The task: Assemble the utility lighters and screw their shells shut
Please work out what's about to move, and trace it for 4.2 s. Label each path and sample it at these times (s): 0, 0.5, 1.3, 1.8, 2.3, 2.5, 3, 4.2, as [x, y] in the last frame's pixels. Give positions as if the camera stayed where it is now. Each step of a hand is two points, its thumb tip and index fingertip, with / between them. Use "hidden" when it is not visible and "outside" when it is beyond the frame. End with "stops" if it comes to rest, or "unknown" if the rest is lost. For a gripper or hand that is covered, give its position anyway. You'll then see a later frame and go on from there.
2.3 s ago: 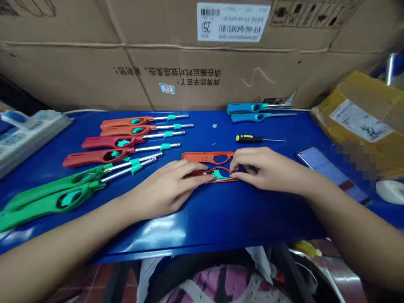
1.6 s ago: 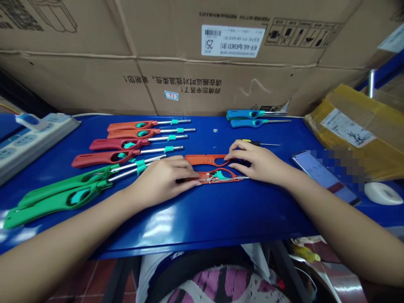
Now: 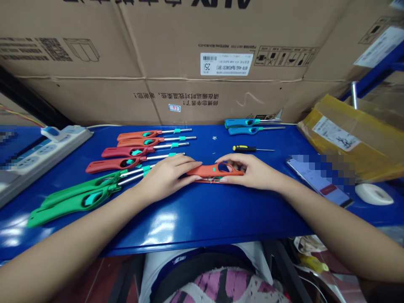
left hand: [199, 178]/[202, 165] [201, 183]/[203, 173] [201, 183]/[204, 174] [202, 185]/[203, 177] [201, 182]/[202, 173] [201, 183]/[201, 173] [200, 183]/[201, 174] [203, 184]/[204, 182]
right hand: [222, 180]/[217, 164] [223, 183]/[217, 174] [223, 185]/[219, 175] [222, 184]/[219, 174] [222, 181]/[216, 171] [223, 181]/[215, 170] [222, 181]/[214, 170] [220, 182]/[214, 181]

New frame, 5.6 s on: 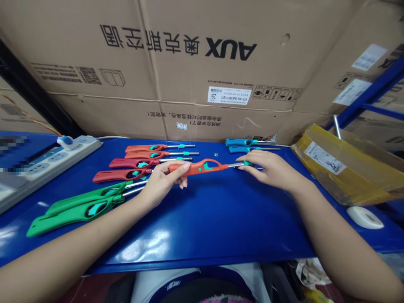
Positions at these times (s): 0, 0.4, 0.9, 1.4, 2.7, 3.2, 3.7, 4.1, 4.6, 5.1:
orange utility lighter body: [205, 167] [205, 172] [206, 181] [207, 184] [220, 194] [224, 195] [226, 197] [231, 197] stops
orange lighter shell half: [198, 167] [199, 173] [200, 181] [201, 183] [213, 194] [218, 195] [220, 197] [225, 198] stops
black and yellow screwdriver: [248, 167] [248, 167] [248, 167] [248, 167] [243, 168] [244, 160] [233, 167] [244, 165] [239, 167] [239, 170]
left hand: [192, 165]/[192, 166] [198, 171]/[196, 173] [204, 181]/[201, 196] [206, 187]/[204, 194] [203, 200]/[206, 190] [204, 202]/[207, 190] [207, 207]/[210, 195] [213, 212]/[214, 196] [208, 194]/[209, 193] [208, 194]/[210, 192]
right hand: [242, 168]/[236, 163] [244, 170]/[239, 167] [227, 183]/[223, 180] [227, 186]/[224, 186] [238, 175]/[234, 170] [236, 161]/[240, 156] [230, 169]/[228, 166] [250, 154]/[244, 158] [246, 157]/[240, 161] [246, 162]/[242, 162]

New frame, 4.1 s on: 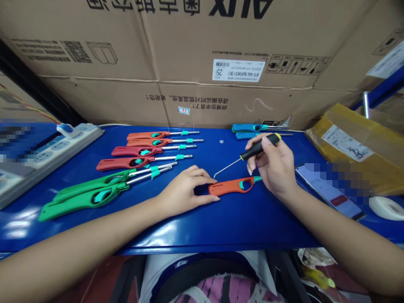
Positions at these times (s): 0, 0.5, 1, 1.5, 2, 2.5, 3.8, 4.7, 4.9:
black and yellow screwdriver: [254, 151] [248, 153] [248, 157] [248, 157] [247, 158] [247, 146] [234, 169] stops
left hand: [219, 200]/[220, 184] [212, 183]/[214, 181] [213, 183]/[215, 180] [212, 182]/[214, 180] [213, 182]/[214, 182] [220, 204]/[222, 176] [218, 202]/[222, 187] stops
right hand: [261, 137]/[254, 144] [256, 141]/[249, 146] [257, 147]/[252, 148] [256, 146]/[252, 148] [255, 150]/[249, 151] [249, 131]/[247, 137] [234, 162]/[232, 163] [233, 164]/[233, 162] [230, 165]/[232, 163]

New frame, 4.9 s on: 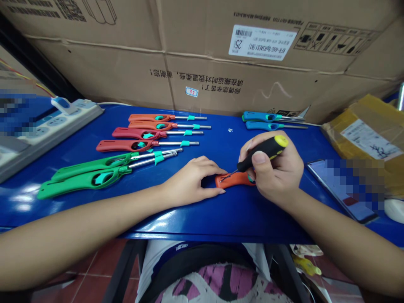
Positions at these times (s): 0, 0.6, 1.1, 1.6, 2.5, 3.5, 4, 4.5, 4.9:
black and yellow screwdriver: [254, 158] [245, 153] [247, 151] [248, 165] [252, 162] [248, 162] [247, 162] [249, 162] [249, 164]
right hand: [250, 153]/[250, 151] [243, 157]/[248, 120] [247, 156]/[246, 119] [238, 173]/[256, 140] [244, 161]/[243, 139] [260, 163]/[247, 130] [252, 166]/[244, 137] [241, 161]/[243, 147] [241, 163]/[239, 145]

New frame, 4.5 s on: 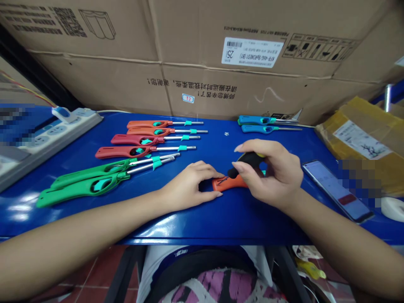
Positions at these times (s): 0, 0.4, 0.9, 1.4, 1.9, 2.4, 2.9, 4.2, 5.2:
orange utility lighter body: [238, 182] [238, 183] [240, 181] [240, 182] [240, 182] [239, 183] [236, 184] [237, 186] [222, 167]
orange lighter shell half: [234, 182] [233, 183] [235, 181] [235, 181] [235, 182] [234, 183] [231, 184] [233, 186] [217, 168]
left hand: [221, 194]/[227, 179] [221, 194]/[227, 180] [222, 195]/[227, 180] [222, 195]/[226, 181] [222, 195]/[227, 180] [223, 194]/[226, 181] [222, 195]/[226, 182] [223, 195]/[226, 182] [213, 175]/[217, 165]
right hand: [234, 165]/[234, 151] [234, 167]/[230, 150] [249, 164]/[234, 140] [255, 157]/[232, 133] [245, 160]/[229, 135] [233, 168]/[228, 149] [232, 173]/[228, 152] [229, 169]/[227, 156] [227, 172]/[223, 165]

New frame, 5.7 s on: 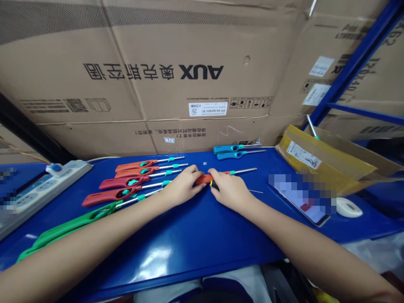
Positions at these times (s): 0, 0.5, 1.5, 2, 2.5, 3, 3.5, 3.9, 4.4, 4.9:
orange utility lighter body: [210, 178] [239, 162] hidden hidden hidden [238, 160] [241, 160] stops
orange lighter shell half: [205, 179] [232, 162] hidden hidden hidden [234, 161] stops
black and yellow screwdriver: [215, 184] [231, 170] hidden hidden hidden [231, 170] [232, 170] [232, 169] [232, 169] [228, 169]
left hand: [205, 183]/[205, 181] [228, 165]/[228, 160] unknown
right hand: [214, 187]/[210, 174] [230, 170]/[234, 160] unknown

